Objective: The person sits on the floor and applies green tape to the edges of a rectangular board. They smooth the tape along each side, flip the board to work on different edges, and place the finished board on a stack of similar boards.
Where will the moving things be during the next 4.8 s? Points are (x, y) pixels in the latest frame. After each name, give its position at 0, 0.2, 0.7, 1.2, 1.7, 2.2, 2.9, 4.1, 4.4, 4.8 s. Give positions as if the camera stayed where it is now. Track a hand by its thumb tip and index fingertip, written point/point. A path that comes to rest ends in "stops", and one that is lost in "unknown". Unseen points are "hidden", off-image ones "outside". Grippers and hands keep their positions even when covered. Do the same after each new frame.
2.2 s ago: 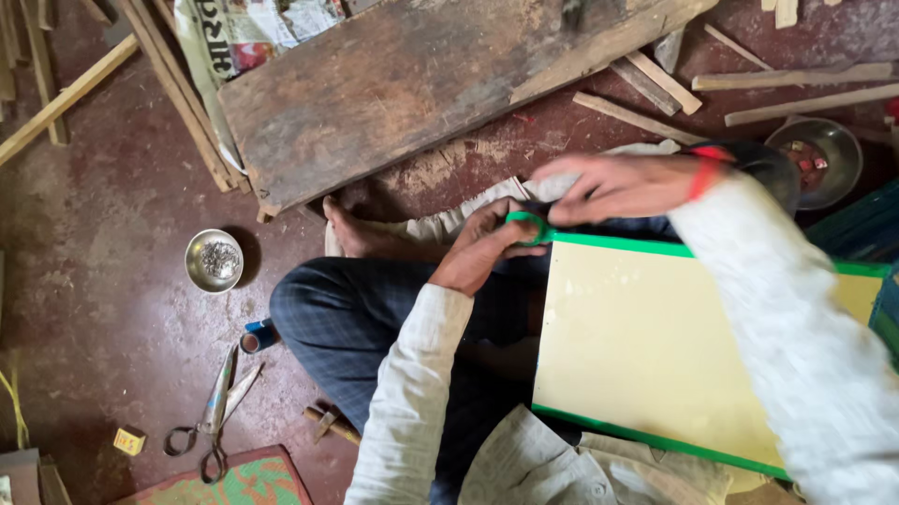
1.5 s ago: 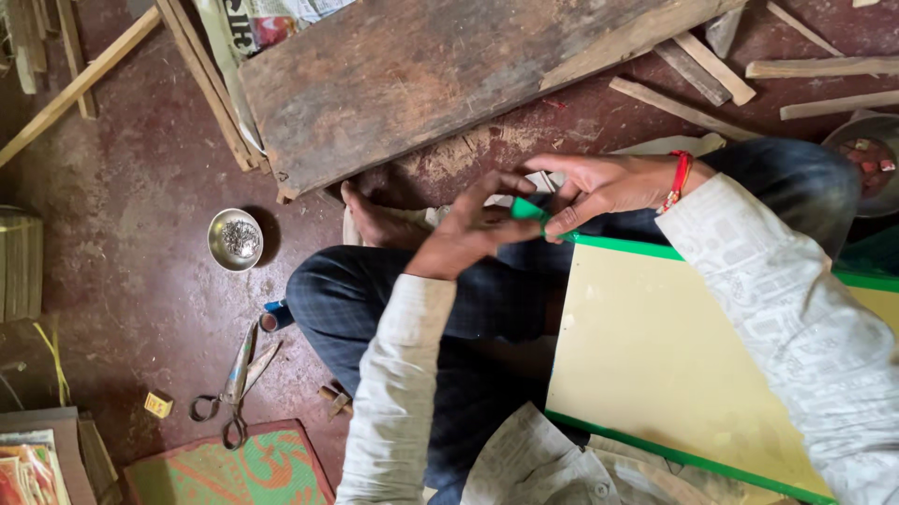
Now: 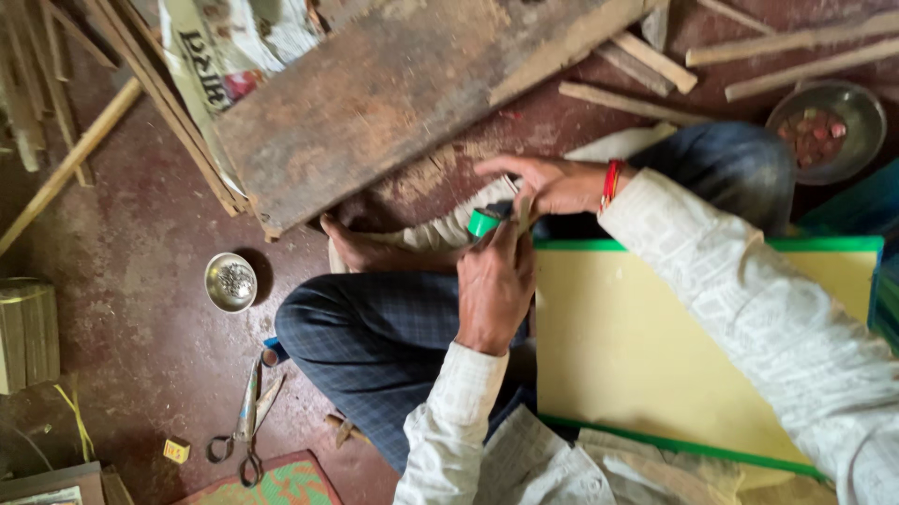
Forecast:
cream board with green taped edges: (702, 351) (702, 351) (702, 351) (702, 351) (682, 346) (669, 322) (727, 278) (702, 312) stops
green tape roll: (486, 222) (489, 219) (481, 180) (487, 142) (758, 80) outside outside (598, 285) (588, 268) (633, 265)
small flat metal blade: (524, 215) (518, 220) (473, 255) (487, 269) (494, 263) stops
left hand: (527, 234)/(525, 212) (527, 235)/(516, 243) (487, 244)/(482, 231) (477, 259)/(467, 243) (536, 270)/(529, 247) (524, 253)/(521, 226) (526, 241)/(498, 212) (631, 305)/(624, 263) (628, 283)/(609, 247) (673, 289)/(640, 266)
right hand: (518, 219)/(470, 171) (519, 226)/(484, 173) (498, 181)/(480, 132) (508, 160)/(496, 102) (766, 130)/(828, 54) outside outside (654, 311)/(667, 186) (681, 290)/(706, 172) (722, 276)/(778, 161)

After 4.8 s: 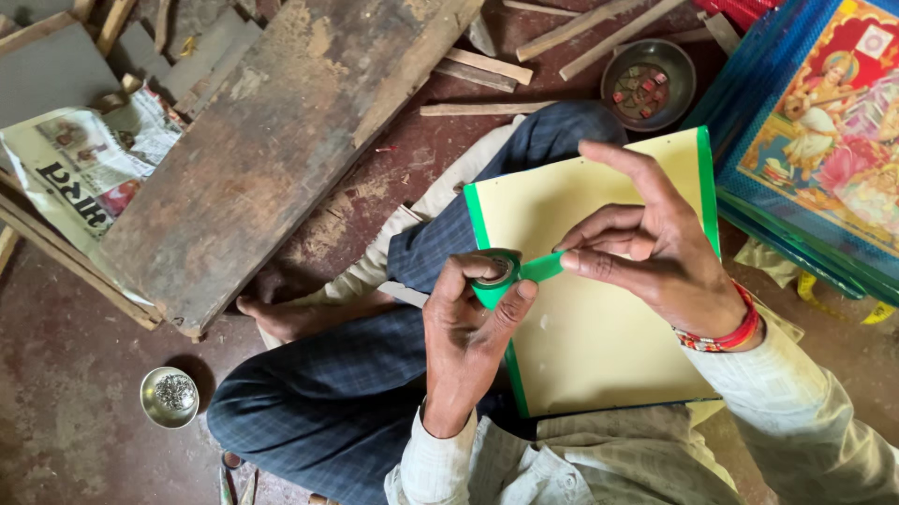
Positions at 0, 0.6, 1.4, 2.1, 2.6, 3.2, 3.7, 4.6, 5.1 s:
cream board with green taped edges: (597, 288) (597, 288) (599, 272) (594, 272) (602, 280) (600, 272) (602, 276) (603, 258) (597, 259)
green tape roll: (494, 278) (431, 210) (434, 201) (436, 203) (437, 204) (435, 195) (432, 200) (404, 245) (411, 314)
left hand: (531, 291)/(502, 277) (465, 205)/(451, 214) (475, 189)/(464, 195) (475, 191)/(466, 196) (478, 192)/(464, 202) (474, 183)/(446, 199) (470, 186)/(439, 202) (437, 229)/(430, 245) (438, 300)/(426, 325)
right hand: (571, 265)/(583, 150) (710, 137)/(799, 43) (701, 130)/(714, 113) (704, 136)/(774, 66) (696, 141)/(744, 96) (692, 142)/(730, 95) (693, 140)/(738, 89) (643, 94)/(673, 46) (565, 102)/(564, 71)

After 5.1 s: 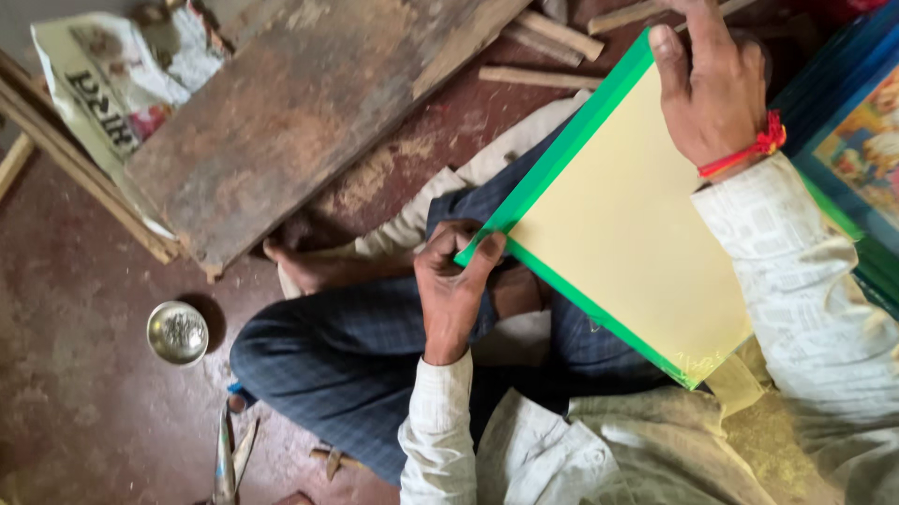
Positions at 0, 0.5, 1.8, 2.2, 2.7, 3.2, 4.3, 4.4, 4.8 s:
cream board with green taped edges: (660, 217) (662, 230) (684, 221) (667, 216) (680, 225) (672, 259) (680, 330) (672, 329) (661, 329)
green tape roll: (465, 254) (459, 269) (473, 265) (469, 256) (468, 249) (456, 243) (493, 281) (483, 284) (484, 294)
left hand: (495, 242)/(478, 267) (480, 256)/(470, 271) (498, 255)/(480, 279) (492, 250)/(471, 273) (493, 239)/(471, 257) (499, 264)/(449, 264) (539, 316)/(478, 299) (530, 317)/(468, 300) (527, 315)/(476, 310)
right hand: (661, 42)/(666, 7) (635, 67)/(643, 64) (548, 134)/(553, 65) (574, 15)/outside (530, 117)/(575, 111) (656, 119)/(725, 145) (569, 259)/(538, 219) (558, 246)/(542, 212) (526, 212)/(534, 195)

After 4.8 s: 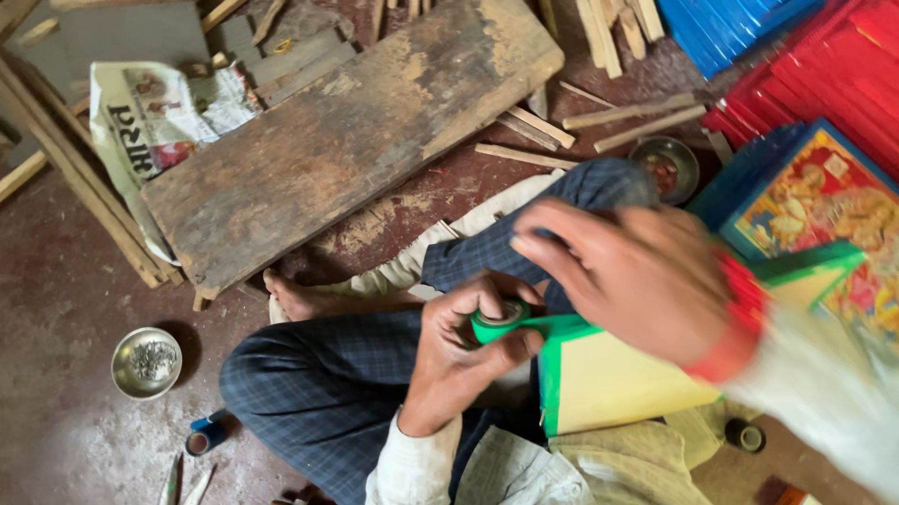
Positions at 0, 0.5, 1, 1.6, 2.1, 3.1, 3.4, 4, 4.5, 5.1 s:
cream board with green taped edges: (643, 362) (705, 330) (638, 353) (628, 324) (617, 320) (616, 309) stops
green tape roll: (499, 320) (492, 330) (492, 316) (486, 234) (481, 237) (442, 223) (450, 219) (444, 224) (441, 219) (441, 214)
small flat metal blade: (424, 292) (424, 292) (424, 292) (424, 292) (424, 292) (424, 295) (425, 296) (437, 298) (483, 200) (491, 185)
left hand: (537, 341)/(491, 334) (524, 344)/(480, 342) (534, 333)/(479, 331) (503, 229)/(493, 230) (482, 220)/(477, 220) (445, 310)/(409, 317) (453, 308)/(423, 309) (435, 314)/(423, 319) (481, 234)/(473, 237) (490, 232)/(482, 222)
right hand: (539, 252)/(542, 242) (546, 357)/(546, 338) (669, 305)/(662, 277) (738, 208)/(713, 204) (504, 225)/(477, 198) (464, 233)/(425, 208) (471, 230)/(426, 201) (462, 232)/(416, 196) (471, 230)/(428, 190) (466, 226)/(428, 187)

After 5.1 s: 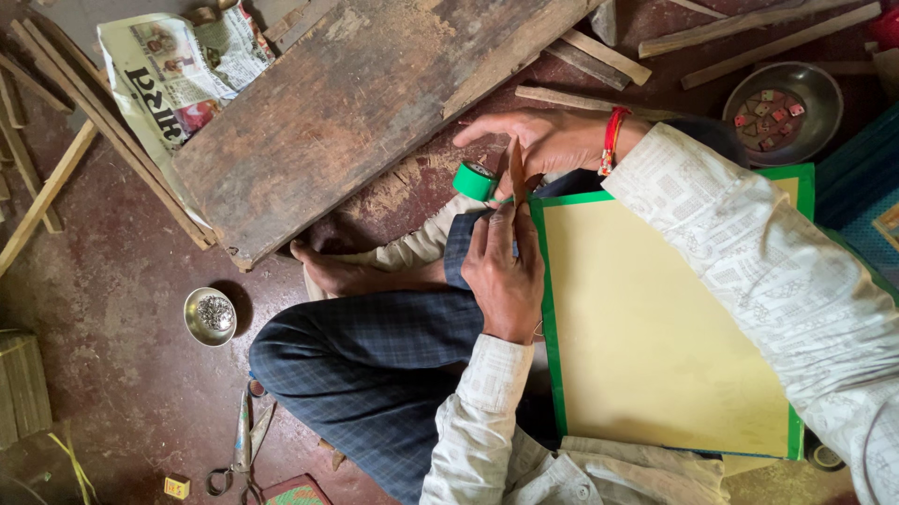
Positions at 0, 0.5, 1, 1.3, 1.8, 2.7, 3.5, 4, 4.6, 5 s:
cream board with green taped edges: (671, 316) (671, 316) (671, 316) (671, 316) (656, 331) (674, 226) (689, 276) (703, 317) stops
green tape roll: (475, 181) (481, 173) (483, 159) (475, 121) (479, 113) outside outside (624, 247) (579, 289) (615, 295)
small flat metal blade: (515, 171) (517, 166) (459, 254) (480, 274) (487, 274) (501, 274) stops
left hand: (524, 214)/(514, 202) (521, 208)/(515, 210) (467, 280)/(459, 278) (487, 300)/(465, 293) (526, 202)/(536, 212) (511, 304)/(503, 305) (554, 347)/(540, 330) (558, 344)/(523, 278) (619, 313)/(589, 270) (659, 322)/(625, 301)
right hand: (502, 198)/(461, 146) (513, 191)/(471, 145) (499, 181)/(463, 118) (494, 152)/(479, 75) (497, 150)/(486, 67) outside outside (649, 291)/(637, 167) (657, 291)/(680, 192) (705, 282)/(761, 184)

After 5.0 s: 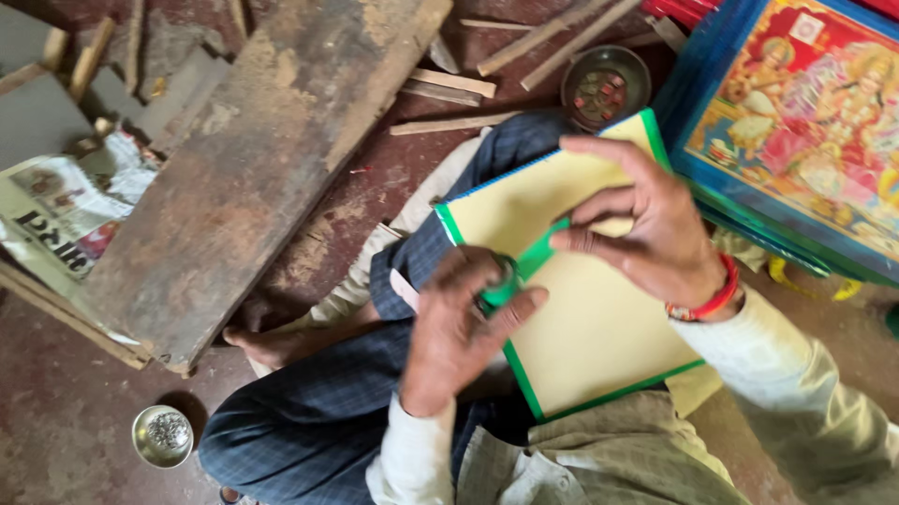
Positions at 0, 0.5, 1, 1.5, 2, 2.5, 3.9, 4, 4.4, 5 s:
green tape roll: (496, 282) (402, 220) (401, 216) (402, 219) (405, 220) (407, 220) (400, 215) (395, 215) (387, 253) (382, 272)
left hand: (534, 293)/(503, 284) (440, 208)/(427, 212) (439, 204)/(430, 200) (444, 204)/(433, 204) (445, 205)/(434, 209) (443, 207)/(431, 211) (436, 202)/(422, 216) (430, 207)/(421, 218) (414, 242)/(402, 266) (406, 271)/(394, 288)
right hand: (567, 247)/(575, 153) (653, 105)/(695, 20) (654, 114)/(669, 52) (650, 116)/(672, 73) (658, 110)/(681, 59) (640, 123)/(671, 80) (637, 118)/(663, 75) (638, 119)/(666, 71) (600, 97)/(646, 30) (387, 178)/(373, 137)

